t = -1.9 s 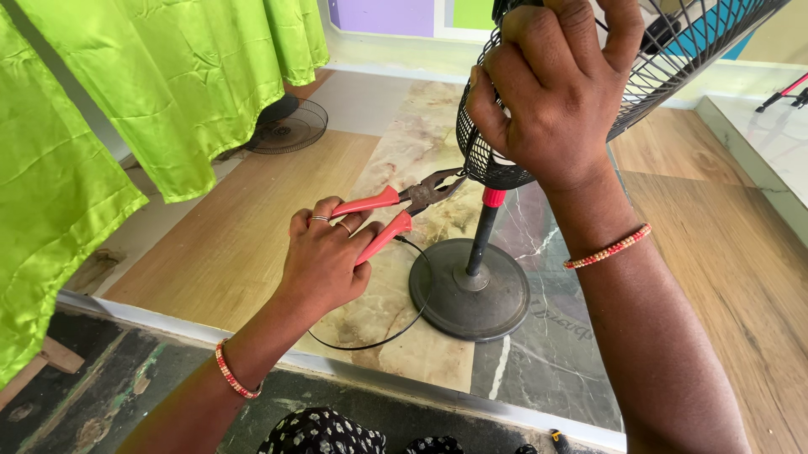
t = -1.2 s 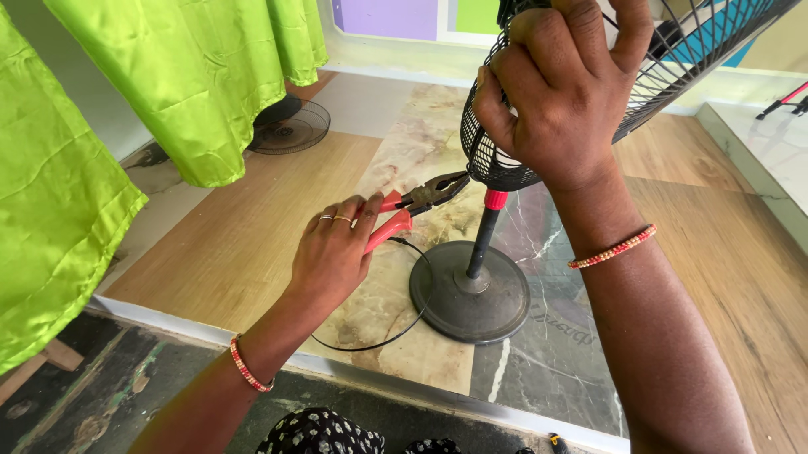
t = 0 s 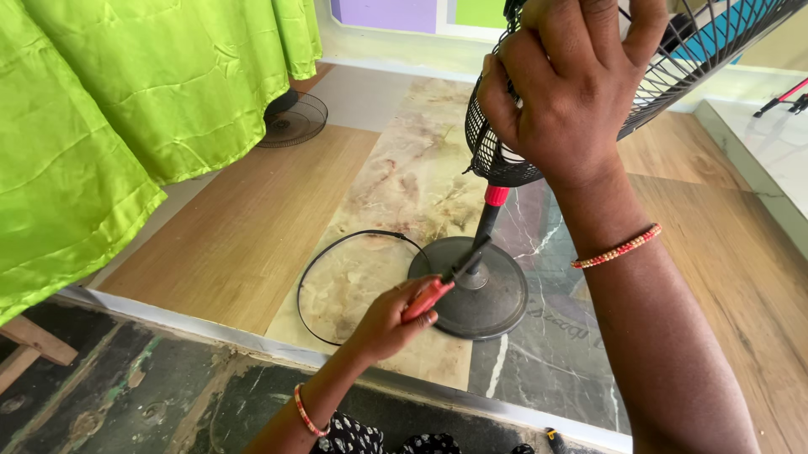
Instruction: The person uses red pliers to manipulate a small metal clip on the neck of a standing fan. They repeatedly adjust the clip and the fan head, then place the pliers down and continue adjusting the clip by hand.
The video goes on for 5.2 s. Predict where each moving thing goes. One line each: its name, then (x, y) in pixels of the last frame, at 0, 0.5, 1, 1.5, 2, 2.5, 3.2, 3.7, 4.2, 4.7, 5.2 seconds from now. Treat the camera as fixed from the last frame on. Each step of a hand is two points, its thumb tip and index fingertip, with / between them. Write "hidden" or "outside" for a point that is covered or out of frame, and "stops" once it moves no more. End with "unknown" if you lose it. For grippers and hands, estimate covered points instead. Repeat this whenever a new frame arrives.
red-handled pliers: (439, 288) (434, 298) (432, 268) (436, 224) (438, 223) (457, 226) (467, 229) (468, 229) (450, 221) (422, 190) (442, 267)
small black wire clip: (467, 170) (467, 170) (467, 170) (467, 170) (467, 170) (467, 170) (468, 160) (467, 160) (465, 154) (461, 159) (457, 163)
left hand: (434, 316)/(436, 282) (430, 327)/(431, 310) (418, 292)/(417, 280) (387, 258)/(411, 209) (397, 259)/(424, 195) (450, 286)/(454, 212) (467, 339)/(483, 326) (453, 355)/(468, 350) (477, 339)/(456, 281) (340, 184)/(359, 179) (409, 330)/(410, 317)
right hand: (517, 68)/(524, 67) (518, 205)/(526, 194) (444, 285)/(426, 289) (455, 250)/(432, 254) (459, 248)/(431, 251) (477, 243)/(444, 256) (487, 237)/(463, 239) (485, 256)/(458, 227) (469, 240)/(448, 220) (405, 224)/(415, 200) (435, 298)/(444, 282)

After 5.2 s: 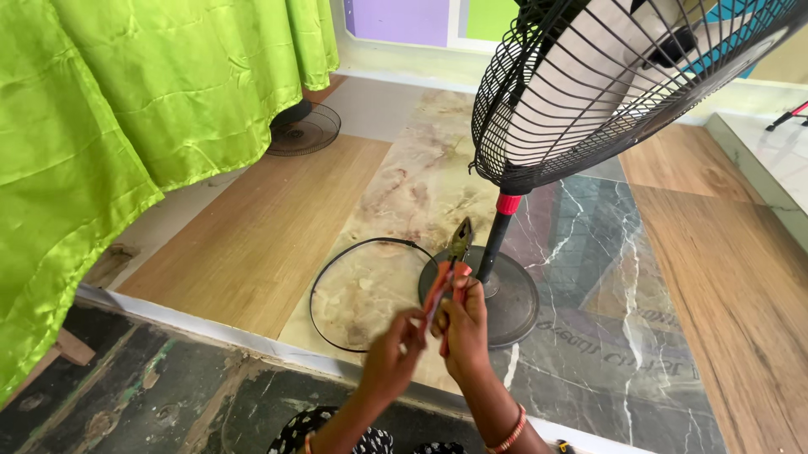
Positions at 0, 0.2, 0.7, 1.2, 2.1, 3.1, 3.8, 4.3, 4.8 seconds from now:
red-handled pliers: (453, 271) (446, 283) (460, 279) (466, 289) (467, 291) stops
black standing fan: (603, 86) (603, 86) (603, 86) (603, 86) (613, 83) (601, 95) (597, 98) stops
left hand: (420, 333)/(421, 320) (438, 335)/(440, 318) (432, 232)/(429, 220) (470, 175)/(461, 162) (468, 149)/(469, 155) (461, 159)/(462, 151) (460, 159)/(456, 154) (454, 155)/(453, 158) (454, 162)/(461, 169)
right hand: (446, 302)/(455, 286) (448, 318)/(454, 303) (480, 314)/(482, 301) (476, 325)/(478, 312) stops

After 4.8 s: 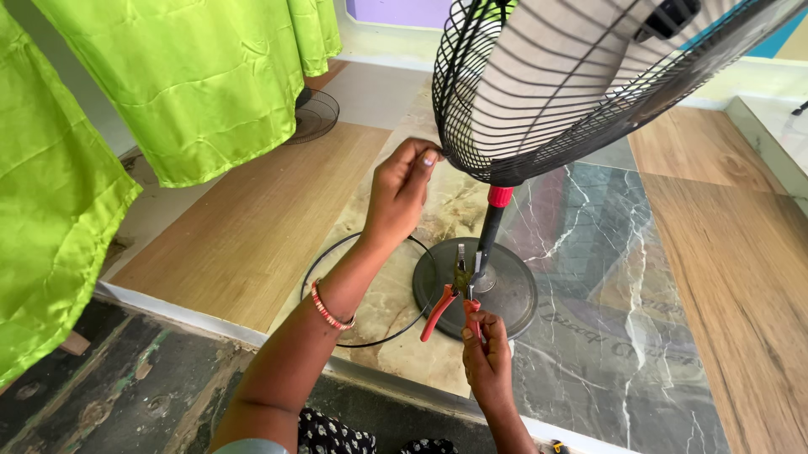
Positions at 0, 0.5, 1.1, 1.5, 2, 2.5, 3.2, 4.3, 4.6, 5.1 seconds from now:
red-handled pliers: (461, 296) (448, 278) (402, 212) (402, 203) (408, 205) (409, 201) (400, 184) (348, 149) (402, 234) (437, 292)
black standing fan: (582, 78) (584, 53) stops
left hand: (431, 154)/(440, 161) (418, 298)/(424, 274) (344, 234)/(355, 202) (344, 216)/(353, 185) (352, 228)/(358, 190) (381, 238)/(371, 189) (339, 272)/(357, 166) (297, 170)/(322, 162) (350, 236)/(375, 235) (411, 321)/(419, 314)
right hand: (467, 331)/(470, 320) (467, 318)/(469, 304) (425, 256)/(431, 234) (424, 246)/(428, 224) (424, 237)/(408, 220) (417, 227)/(390, 208) (413, 204)/(383, 188) (417, 210)/(408, 193) (404, 212)/(393, 196) (450, 298)/(423, 287)

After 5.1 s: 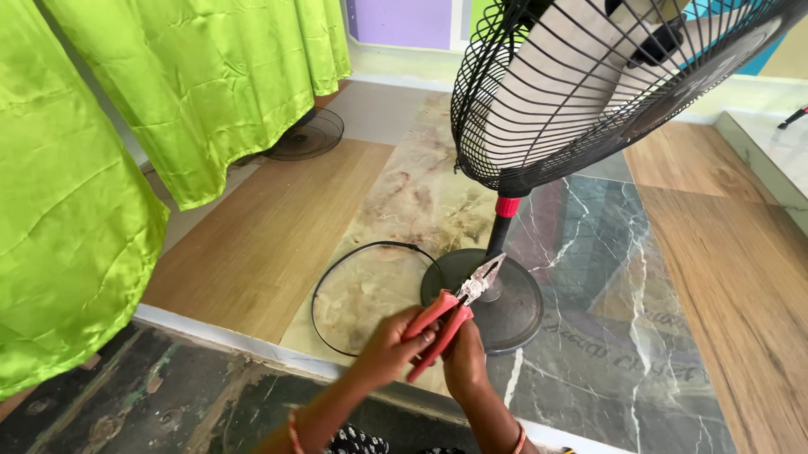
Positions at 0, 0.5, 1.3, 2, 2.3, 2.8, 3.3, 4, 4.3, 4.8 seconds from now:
red-handled pliers: (453, 308) (473, 314) (510, 302) (504, 305) (501, 304) (487, 310) (439, 260) (438, 229) (442, 220) (448, 209)
left hand: (430, 335)/(437, 329) (457, 340)/(462, 325) (452, 174)/(452, 170) (439, 164)/(447, 182) (444, 168)/(448, 186) (467, 315)/(468, 293) (392, 305)/(398, 269) (391, 274)/(396, 224) (404, 279)/(407, 206) (424, 277)/(429, 228)
right hand: (465, 313)/(439, 303) (472, 329)/(468, 306) (517, 323)/(498, 314) (511, 325)/(497, 325) (508, 324)/(495, 325) (496, 329)/(479, 322) (462, 290)/(443, 290) (462, 259)/(437, 255) (467, 248)/(439, 240) (470, 236)/(438, 227)

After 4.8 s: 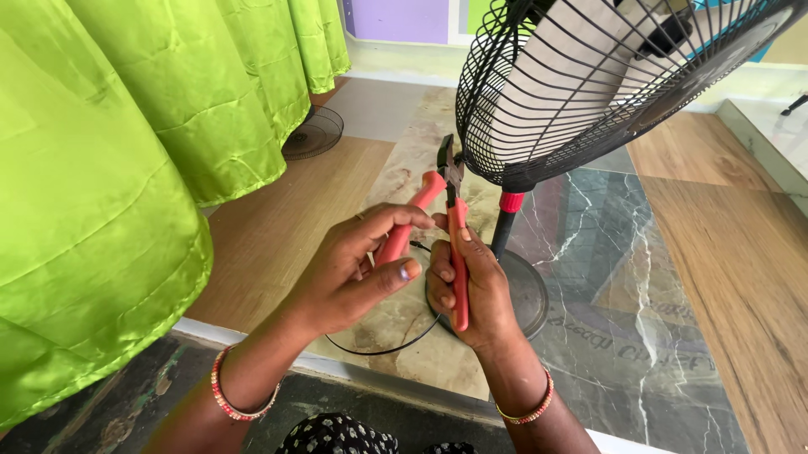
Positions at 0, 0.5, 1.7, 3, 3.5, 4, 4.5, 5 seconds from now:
red-handled pliers: (444, 202) (447, 197) (416, 208) (436, 233) (440, 222) (446, 223) (437, 218) (431, 213)
left hand: (421, 270)/(426, 221) (441, 277)/(433, 213) (379, 186)/(367, 206) (385, 268)/(392, 236) (390, 254)/(399, 222) (423, 281)/(422, 215) (424, 282)/(410, 210) (442, 312)/(403, 211)
right hand: (468, 229)/(435, 220) (466, 216)/(433, 192) (429, 221)/(412, 216) (469, 265)/(462, 227) (474, 249)/(464, 215) (468, 243)/(466, 211) (469, 230)/(461, 196) (449, 217)/(446, 191)

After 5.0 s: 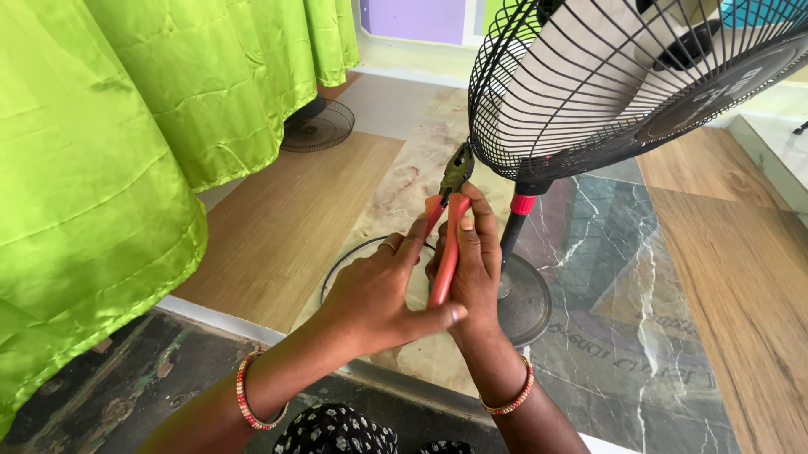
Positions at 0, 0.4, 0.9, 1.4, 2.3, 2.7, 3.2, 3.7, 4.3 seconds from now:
red-handled pliers: (448, 209) (435, 199) (431, 213) (471, 258) (504, 326) (510, 324) (513, 324) (518, 328) (531, 334)
black standing fan: (612, 84) (612, 84) (612, 84) (612, 84) (630, 98) (633, 95) (623, 99) (622, 92) (536, 78)
left hand: (456, 308)/(420, 206) (387, 246)/(413, 203) (380, 245)/(423, 244) (420, 325)/(424, 338) (442, 139)/(446, 156) (441, 130)/(442, 157) (440, 141)/(446, 166) (522, 161)/(439, 121) (380, 105)/(386, 103)
right hand: (466, 215)/(463, 188) (444, 228)/(460, 197) (433, 226)/(418, 208) (467, 265)/(460, 248) (509, 325)/(497, 318) (513, 322)/(501, 315) (514, 321)/(503, 315) (521, 325)/(509, 319) (534, 330)/(521, 326)

